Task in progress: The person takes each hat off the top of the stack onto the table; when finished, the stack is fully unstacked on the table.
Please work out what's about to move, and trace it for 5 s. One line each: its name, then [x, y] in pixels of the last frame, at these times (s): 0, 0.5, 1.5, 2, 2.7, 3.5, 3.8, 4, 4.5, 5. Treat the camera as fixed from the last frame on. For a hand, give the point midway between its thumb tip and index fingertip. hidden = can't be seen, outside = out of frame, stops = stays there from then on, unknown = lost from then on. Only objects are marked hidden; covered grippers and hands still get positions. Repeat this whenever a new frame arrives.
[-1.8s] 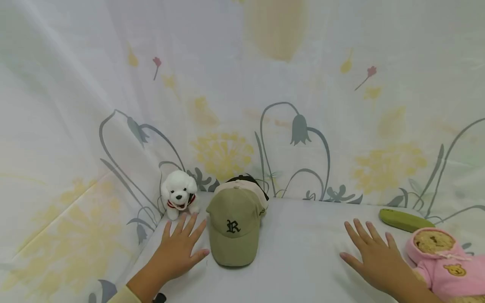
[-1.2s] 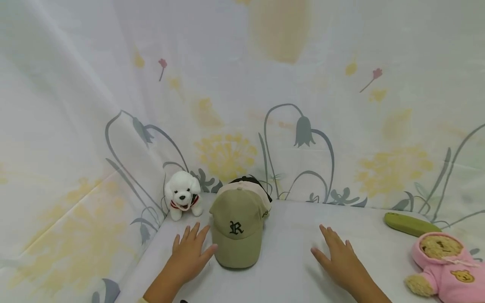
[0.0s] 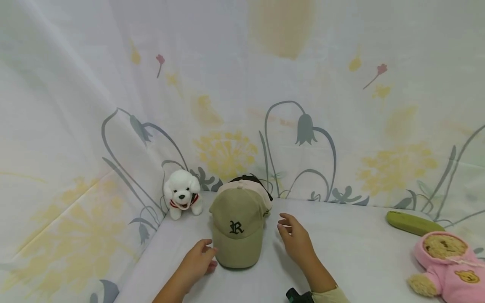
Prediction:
olive green cap with black R: [238, 226] [238, 226] [238, 225] [239, 229] [242, 233] [258, 244] [265, 248] [273, 250] [287, 249] [296, 243]
left hand: [217, 242] [214, 246] [217, 246] [219, 249] [223, 253] [237, 264] [245, 269] [252, 270] [266, 269] [276, 263]
right hand: [281, 218] [273, 215] [270, 215] [269, 219] [274, 220] [291, 228] [300, 232] [307, 235] [322, 236] [329, 231]

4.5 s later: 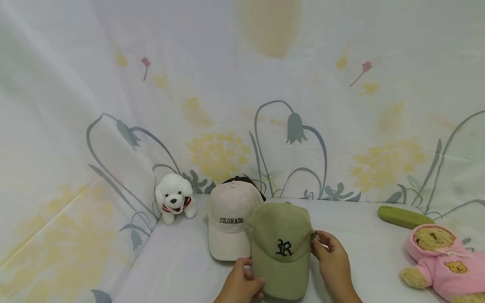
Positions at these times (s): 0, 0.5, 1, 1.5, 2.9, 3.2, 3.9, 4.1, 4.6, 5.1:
olive green cap with black R: [281, 248] [290, 242] [295, 236] [296, 226] [292, 221] stops
left hand: [260, 269] [271, 263] [277, 256] [280, 250] [281, 242] [280, 242] [279, 246] [279, 249] [274, 268] [257, 277]
right hand: [315, 234] [322, 229] [326, 226] [325, 218] [321, 216] [322, 216] [325, 224] [326, 225] [320, 222] [302, 223]

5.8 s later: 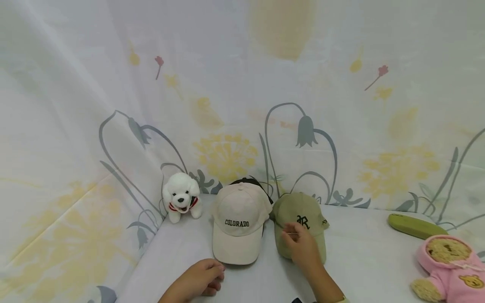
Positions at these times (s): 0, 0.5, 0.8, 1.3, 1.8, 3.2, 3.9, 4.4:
cream COLORADO cap: [238, 223] [238, 223] [238, 223] [238, 223] [238, 223] [244, 234] [256, 242] [267, 251]
left hand: [226, 268] [213, 252] [215, 252] [218, 251] [220, 252] [225, 259] [235, 268] [245, 277]
right hand: [284, 228] [272, 223] [269, 218] [267, 215] [266, 215] [273, 223] [286, 230] [297, 238]

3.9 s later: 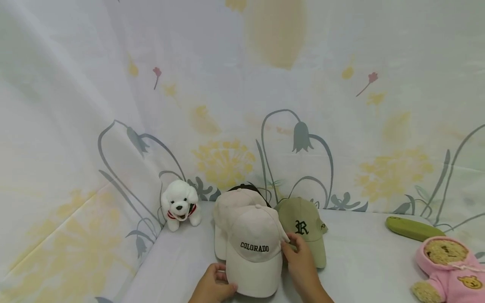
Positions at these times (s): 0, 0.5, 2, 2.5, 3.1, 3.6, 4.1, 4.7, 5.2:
cream COLORADO cap: [255, 247] [266, 256] [312, 266] [328, 267] [344, 265] [355, 260] [365, 252] [365, 243] [362, 240]
left hand: [234, 275] [244, 283] [286, 291] [302, 290] [318, 288] [329, 281] [341, 277] [347, 273] [354, 273]
right hand: [285, 235] [296, 243] [346, 258] [362, 259] [380, 256] [392, 249] [399, 243] [395, 236] [391, 236]

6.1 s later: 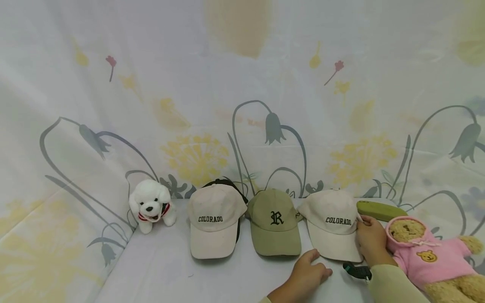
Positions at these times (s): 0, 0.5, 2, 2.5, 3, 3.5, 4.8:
left hand: [325, 261] [323, 263] [310, 272] [291, 284] [252, 275] [226, 265] [192, 246]
right hand: [360, 217] [360, 218] [345, 220] [321, 225] [298, 231] [282, 234] [253, 209]

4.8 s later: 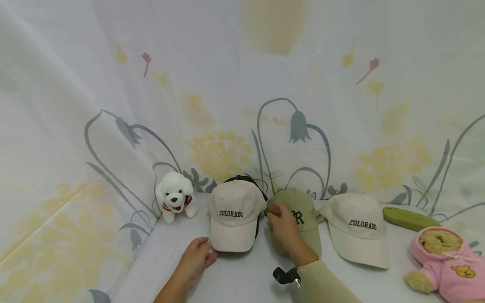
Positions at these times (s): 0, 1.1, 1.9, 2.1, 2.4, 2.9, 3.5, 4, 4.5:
pale pink COLORADO cap: [233, 215] [233, 215] [236, 221] [238, 223] [240, 224] [248, 229] [264, 242] [280, 248] [296, 254]
left hand: [212, 239] [215, 241] [218, 247] [220, 248] [222, 249] [230, 257] [243, 270] [255, 275] [270, 280]
right hand: [272, 207] [264, 208] [266, 213] [268, 214] [272, 215] [282, 219] [299, 232] [314, 242] [333, 248]

